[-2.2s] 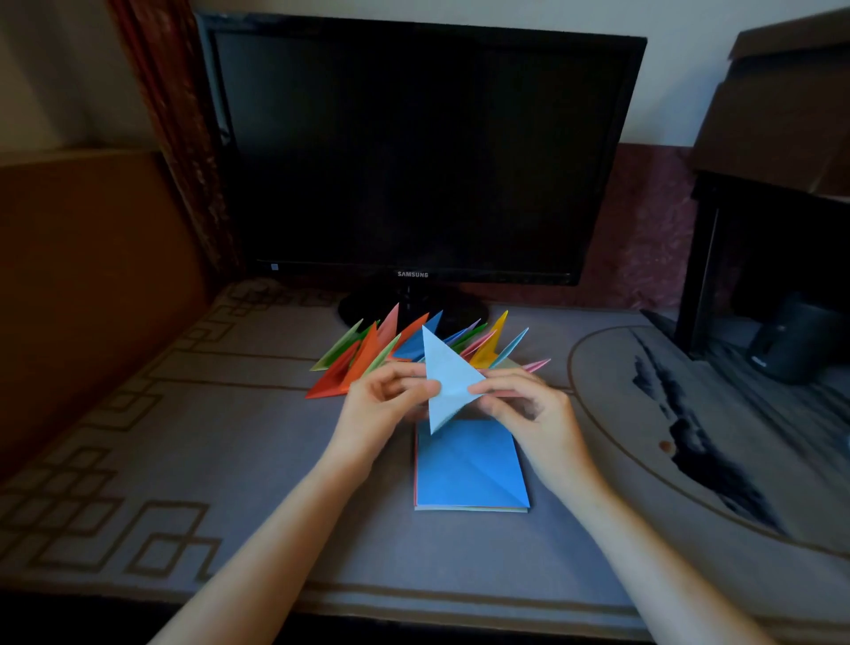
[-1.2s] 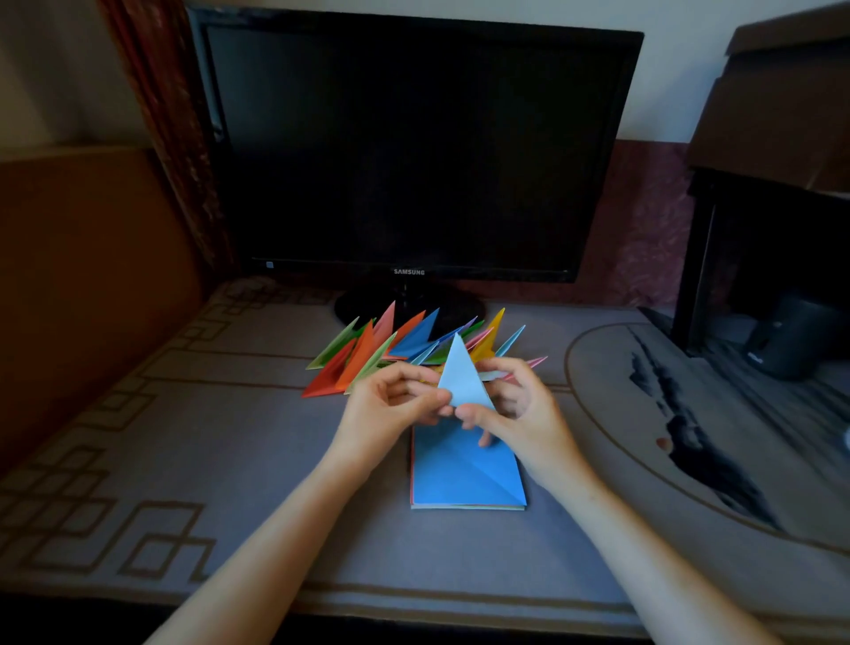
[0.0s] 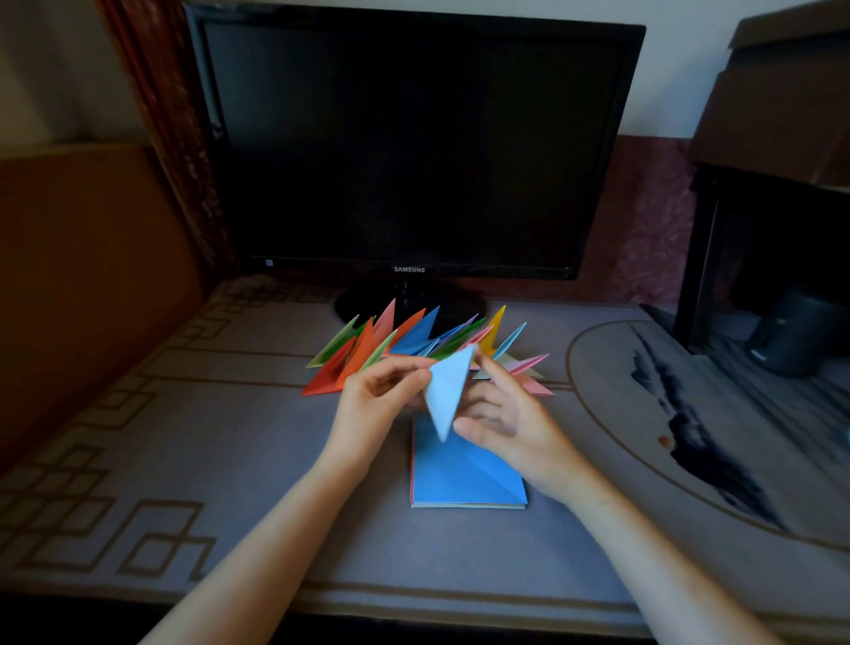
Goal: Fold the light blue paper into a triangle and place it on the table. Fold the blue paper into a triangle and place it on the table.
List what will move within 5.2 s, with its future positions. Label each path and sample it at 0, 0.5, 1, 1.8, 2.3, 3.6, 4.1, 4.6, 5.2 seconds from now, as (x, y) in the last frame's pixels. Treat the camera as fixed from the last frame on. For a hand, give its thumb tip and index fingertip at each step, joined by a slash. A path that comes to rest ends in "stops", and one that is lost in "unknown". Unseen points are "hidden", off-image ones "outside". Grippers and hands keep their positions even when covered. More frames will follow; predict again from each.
light blue paper: (448, 388) (453, 421) (461, 407) (451, 400) (476, 394) (454, 392) stops
blue paper: (466, 464) (466, 464) (466, 464) (466, 464) (466, 464) (463, 457) (466, 453) (464, 411) (448, 388)
left hand: (428, 375)/(437, 365) (461, 398)/(456, 373) (450, 404)/(446, 399) (442, 402)/(434, 398) (424, 390)/(422, 395) (449, 438)/(438, 405) (449, 432)/(440, 390) (441, 389)/(431, 360) (431, 388)/(433, 379)
right hand: (451, 420)/(466, 345) (465, 396)/(467, 398) (471, 400)/(478, 403) (479, 402)/(482, 401) (508, 385)/(511, 396) (462, 435)/(467, 412) (476, 415)/(472, 409) (498, 382)/(494, 382) (499, 388)/(474, 377)

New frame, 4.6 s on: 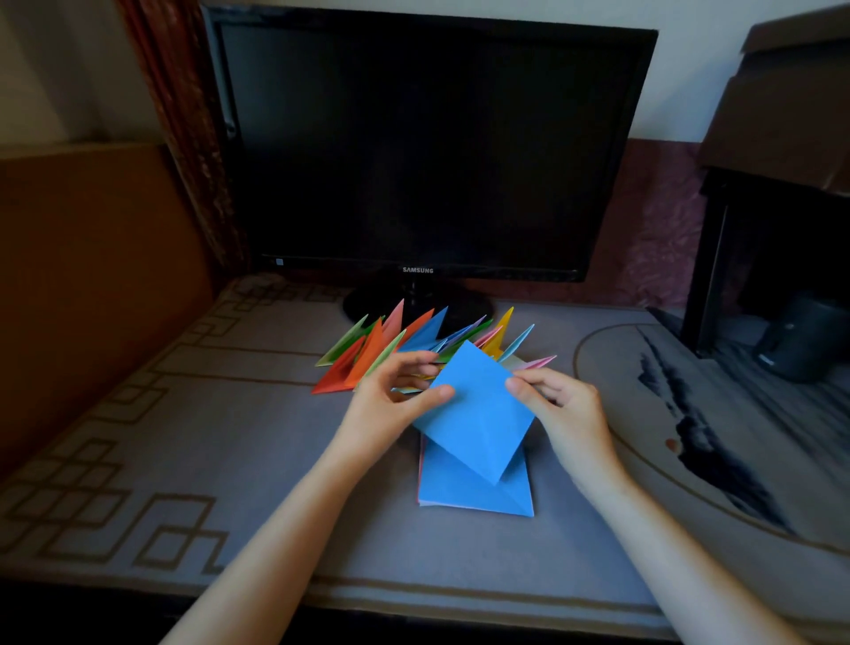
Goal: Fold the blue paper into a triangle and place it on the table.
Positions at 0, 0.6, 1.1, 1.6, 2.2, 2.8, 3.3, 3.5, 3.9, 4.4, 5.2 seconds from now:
blue paper: (475, 411) (460, 388) (471, 385) (473, 393) (477, 390) (495, 367) (468, 368) (460, 365) (452, 370) (468, 386) (477, 381)
left hand: (451, 389)/(441, 360) (441, 388)/(442, 379) (449, 392)/(463, 395) (476, 426)/(463, 404) (458, 409)/(439, 398) (458, 391)/(444, 360) (456, 390)/(436, 374) (448, 383)/(430, 371) (434, 376)/(431, 375) (454, 394)/(459, 385) (462, 398)/(464, 388)
right hand: (507, 382)/(504, 382) (509, 389)/(484, 377) (489, 412)/(486, 402) (486, 408)/(499, 375) (484, 410)/(495, 403) (502, 392)/(506, 382) (475, 406)/(485, 398) (477, 409)/(486, 384) (505, 378)/(499, 351) (489, 407)/(485, 398) (476, 409)/(491, 370)

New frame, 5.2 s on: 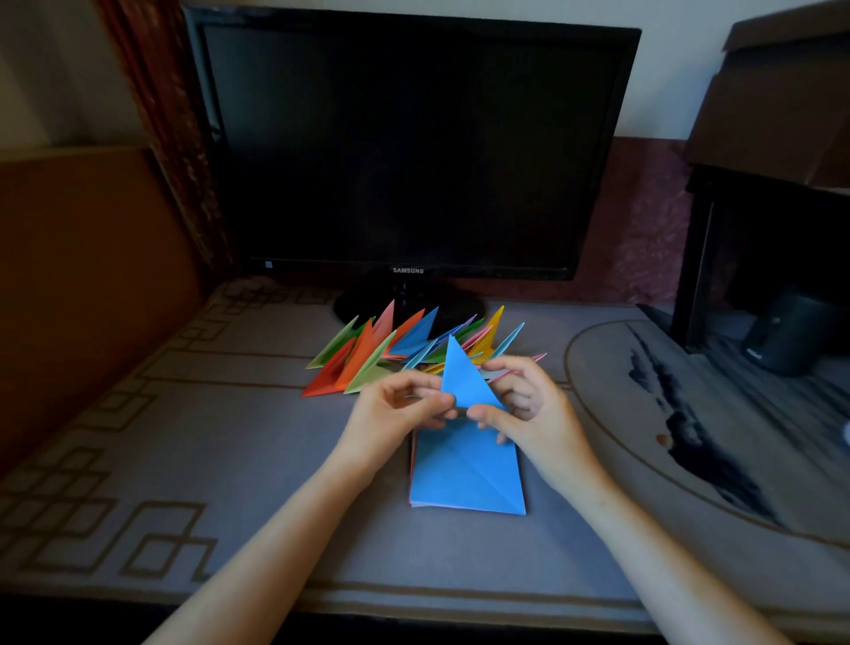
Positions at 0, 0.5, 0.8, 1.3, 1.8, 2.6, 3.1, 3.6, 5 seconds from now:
blue paper: (466, 380) (480, 387) (476, 387) (462, 418) (467, 408) (458, 399) (462, 397) (483, 375) (483, 375)
blue paper: (466, 467) (466, 467) (466, 467) (466, 467) (466, 467) (466, 467) (466, 467) (465, 464) (466, 421)
left hand: (452, 398)/(454, 388) (457, 406)/(463, 394) (452, 400)/(455, 389) (451, 395)/(465, 382) (467, 420)/(463, 404) (441, 405)/(434, 398) (433, 393)/(431, 391) (460, 437)/(446, 399) (447, 395)/(443, 379)
right hand: (466, 409)/(480, 370) (462, 409)/(463, 401) (460, 413)/(458, 397) (482, 389)/(478, 379) (482, 397)/(486, 395) (487, 404)/(481, 400) (486, 402)/(482, 382) (489, 389)/(499, 352) (501, 389)/(496, 389)

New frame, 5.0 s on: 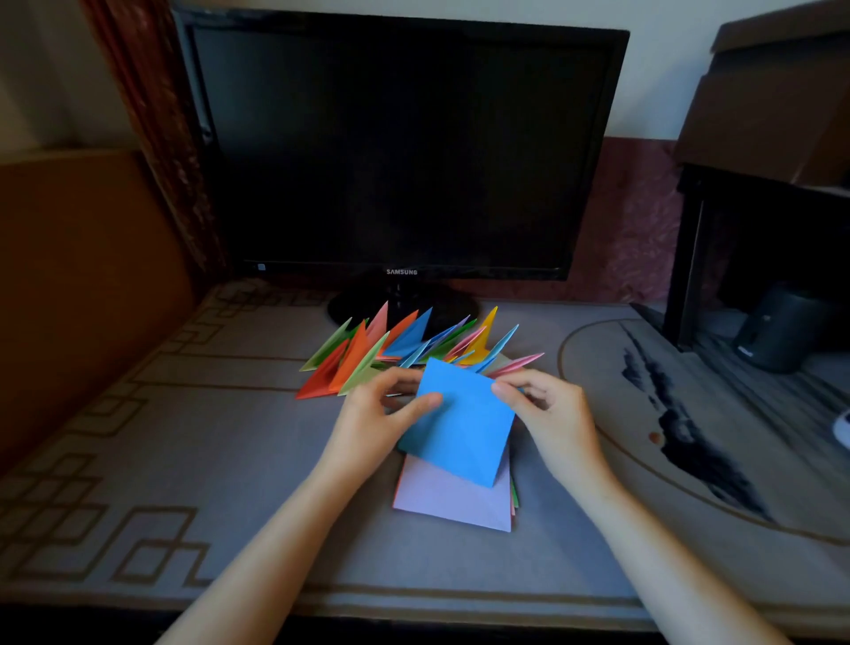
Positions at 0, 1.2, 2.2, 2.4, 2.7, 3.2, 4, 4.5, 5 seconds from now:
blue paper: (458, 422) (462, 398) (469, 396) (473, 391) (481, 379) (468, 383) (448, 378) (446, 395) (452, 376)
left hand: (440, 397)/(437, 381) (437, 378)/(457, 396) (447, 420)/(426, 409) (437, 408)/(419, 396) (428, 391)/(423, 362) (454, 407)/(443, 396) (432, 389)/(418, 377) (428, 383)/(432, 379) (431, 389)/(442, 382)
right hand: (494, 389)/(489, 390) (466, 408)/(479, 402) (471, 411)/(483, 410) (476, 406)/(487, 405) (485, 394)/(492, 396) (472, 399)/(477, 396) (457, 423)/(468, 353) (499, 404)/(465, 374) (469, 403)/(468, 400)

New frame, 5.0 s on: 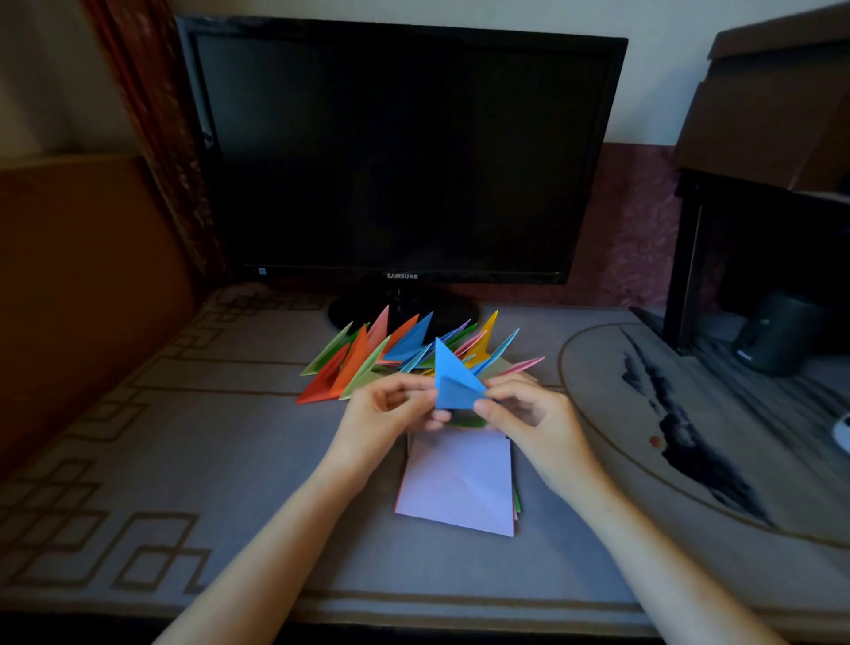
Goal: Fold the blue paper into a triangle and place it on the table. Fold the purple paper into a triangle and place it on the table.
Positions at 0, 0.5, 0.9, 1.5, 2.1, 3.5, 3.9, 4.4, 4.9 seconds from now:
blue paper: (454, 380) (458, 384) (473, 394) (456, 386) (468, 421) (475, 398) (499, 372) stops
purple paper: (456, 481) (456, 481) (456, 481) (456, 481) (456, 481) (456, 481) (456, 479) (455, 471) (459, 420)
left hand: (432, 394)/(443, 386) (448, 405)/(444, 395) (459, 418)/(453, 405) (432, 386)/(437, 376) (464, 423)/(458, 409) (461, 461)/(449, 423) (462, 461)/(449, 422) (454, 453)/(448, 415) (449, 412)/(444, 394)
right hand: (471, 407)/(470, 404) (470, 406)/(480, 395) (462, 420)/(469, 419) (465, 406)/(461, 370) (478, 402)/(483, 401) (504, 403)/(497, 387) (502, 387)/(493, 381) (458, 453)/(461, 428) (483, 406)/(499, 406)

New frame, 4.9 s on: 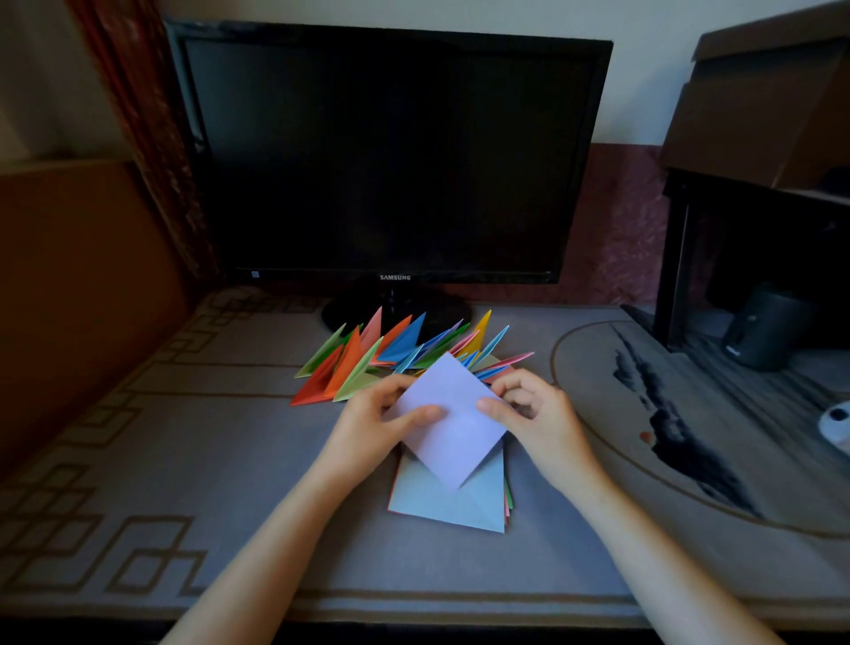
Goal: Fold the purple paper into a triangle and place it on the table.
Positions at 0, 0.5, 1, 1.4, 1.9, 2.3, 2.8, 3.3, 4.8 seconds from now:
purple paper: (450, 419) (440, 393) (457, 393) (454, 402) (463, 393) (451, 382) (437, 379) (435, 392) (455, 394)
left hand: (441, 411)/(437, 394) (422, 395)/(423, 385) (430, 384)/(449, 396) (451, 426)/(443, 415) (440, 413)/(415, 412) (413, 387)/(401, 382) (437, 399)/(437, 392) (430, 397)/(435, 390) (452, 417)/(449, 404)
right hand: (476, 404)/(490, 404) (452, 458)/(443, 397) (472, 407)/(478, 406) (450, 429)/(464, 399) (471, 411)/(481, 402) (481, 404)/(476, 395) (466, 405)/(467, 401) (480, 406)/(460, 378) (460, 420)/(464, 408)

